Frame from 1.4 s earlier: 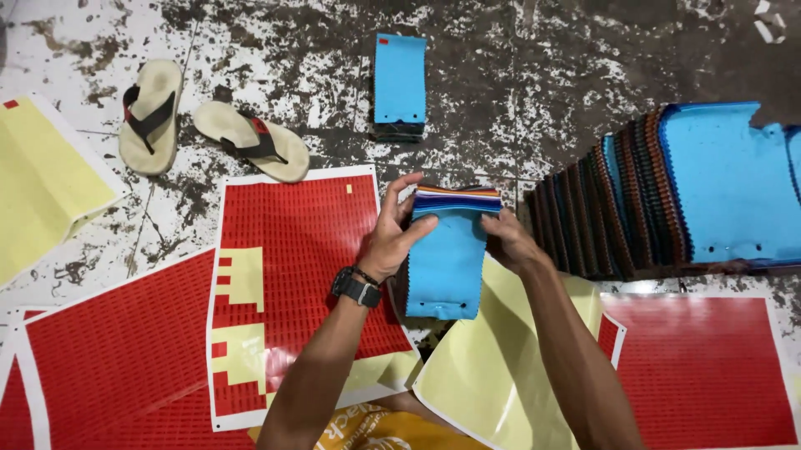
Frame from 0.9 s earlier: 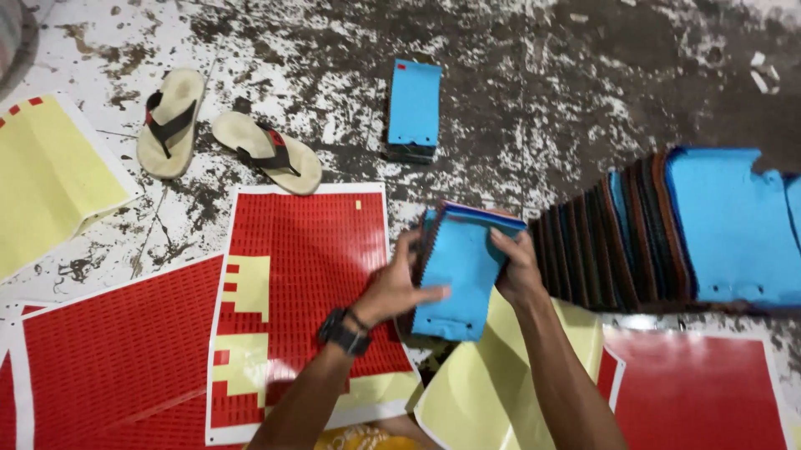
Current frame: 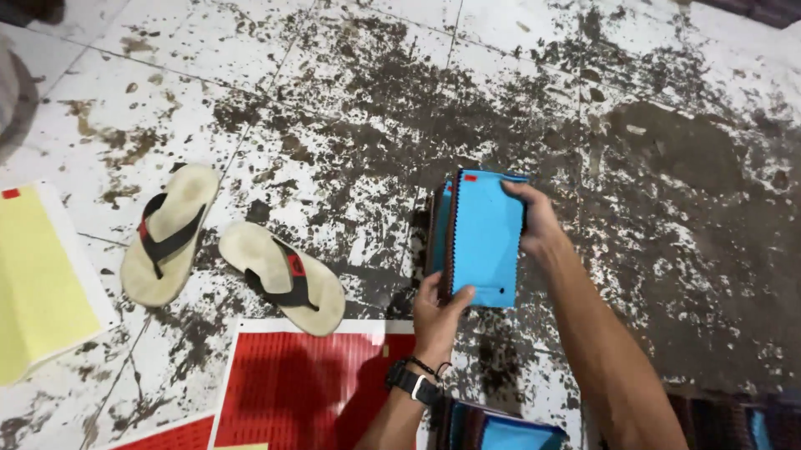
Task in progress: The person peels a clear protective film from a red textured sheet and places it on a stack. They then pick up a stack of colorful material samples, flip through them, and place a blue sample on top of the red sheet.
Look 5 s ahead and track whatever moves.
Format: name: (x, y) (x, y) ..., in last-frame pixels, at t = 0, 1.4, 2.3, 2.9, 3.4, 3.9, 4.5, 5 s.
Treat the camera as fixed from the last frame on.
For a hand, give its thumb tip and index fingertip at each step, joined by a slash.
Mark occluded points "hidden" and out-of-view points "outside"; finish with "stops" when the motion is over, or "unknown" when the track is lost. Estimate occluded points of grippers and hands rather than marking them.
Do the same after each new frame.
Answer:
blue-topped fabric swatch stack with red label: (486, 240) (471, 228) (470, 236) (470, 236) (470, 236) (470, 236) (470, 236) hidden
blue-topped fabric swatch stack: (513, 434) (513, 434) (513, 434) outside outside outside outside outside
left hand: (476, 287)/(446, 275) (452, 256)/(427, 241) (442, 292)/(424, 272) outside outside/(465, 421) (482, 429)/(468, 391) outside outside
right hand: (502, 180)/(499, 191) (509, 175)/(524, 172) (534, 281)/(533, 269) outside outside/(567, 448) outside/(562, 417) outside outside

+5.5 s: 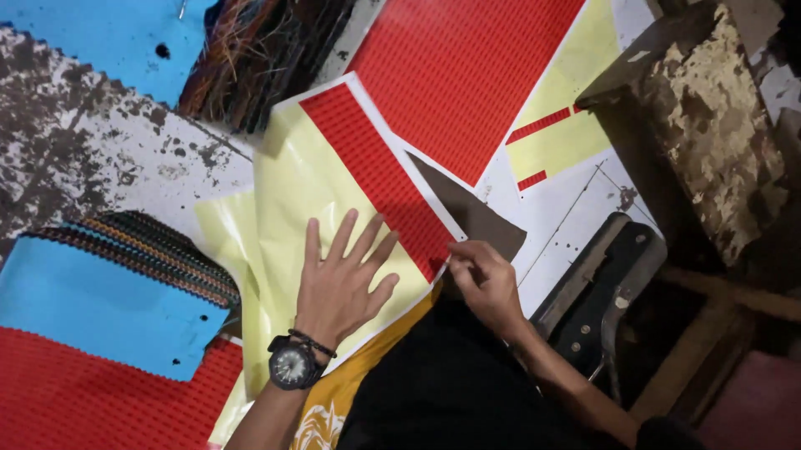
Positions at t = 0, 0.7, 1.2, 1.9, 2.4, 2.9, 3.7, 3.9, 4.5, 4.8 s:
yellow backing sheet with red sticker strip: (344, 219) (327, 230) (324, 227) (324, 232) (328, 237) (328, 239) (330, 241) (328, 244) stops
left hand: (397, 273)/(394, 234) (418, 281)/(429, 267) (442, 282)/(431, 265) (414, 284)/(421, 254) (426, 282)/(395, 243) (422, 283)/(390, 244) (412, 286)/(394, 247) (426, 290)/(389, 243) (414, 288)/(390, 255) (413, 284)/(381, 250)
right hand: (452, 261)/(447, 246) (415, 285)/(427, 269) (432, 292)/(436, 266) (421, 282)/(432, 273) (424, 289)/(425, 266) (427, 273)/(425, 273) (423, 284)/(433, 278) (424, 297)/(426, 277) (424, 274)/(431, 267) (426, 271)/(432, 251)

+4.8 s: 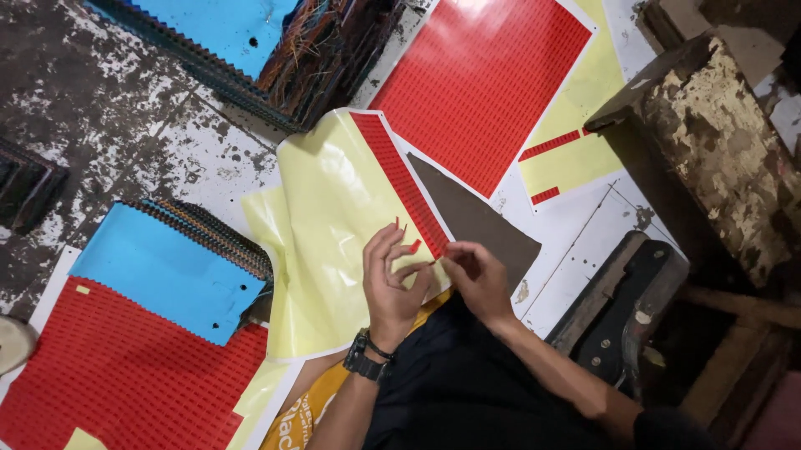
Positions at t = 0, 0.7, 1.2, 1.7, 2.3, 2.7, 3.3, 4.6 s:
small red stickers: (412, 246) (394, 229) (407, 217) (394, 217) (304, 229) (121, 339) (89, 273) hidden
left hand: (428, 266)/(401, 232) (402, 243)/(375, 219) (416, 251)/(407, 217) (393, 230)/(380, 211) (280, 239)/(309, 233) (83, 353)/(122, 339) (72, 324)/(68, 309) (96, 296)/(75, 276)
right hand: (441, 261)/(448, 245) (427, 282)/(431, 284) (427, 255)/(434, 245) (427, 273)/(432, 271) (334, 220)/(333, 214) (146, 319)/(137, 322) (98, 268)/(105, 266) (106, 236)/(99, 237)

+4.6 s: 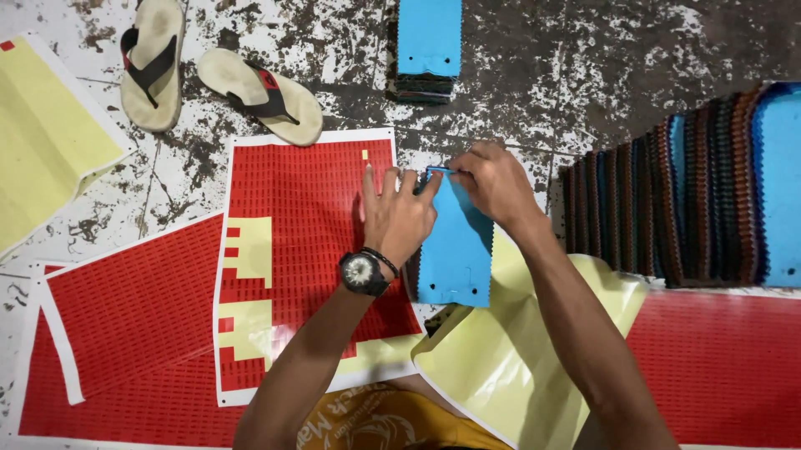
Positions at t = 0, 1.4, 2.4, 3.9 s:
right hand: (458, 174)/(457, 171) (452, 187)/(447, 188) (451, 177)/(453, 169) (452, 183)/(449, 183)

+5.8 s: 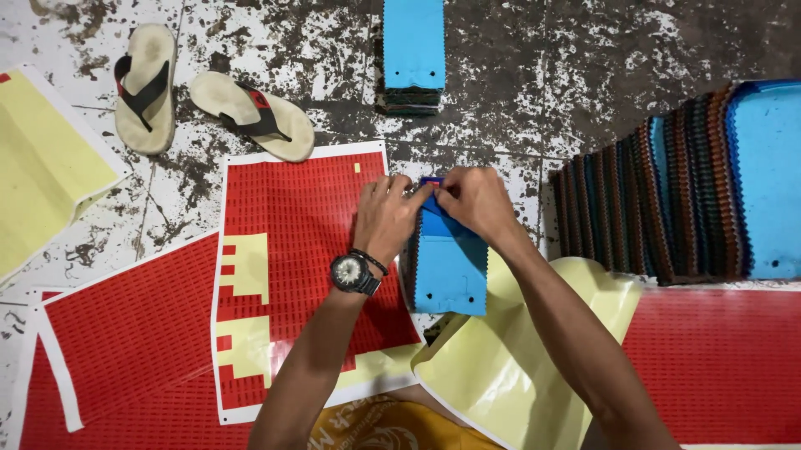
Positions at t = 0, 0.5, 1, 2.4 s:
small red stickers: (434, 185) (402, 220) (423, 216) (433, 184)
left hand: (410, 197)/(428, 190) (399, 190)/(413, 173) (430, 173)/(430, 166) (407, 197)/(423, 184)
right hand: (444, 201)/(445, 195) (446, 185)/(452, 192) (435, 216)/(429, 212) (448, 184)/(454, 188)

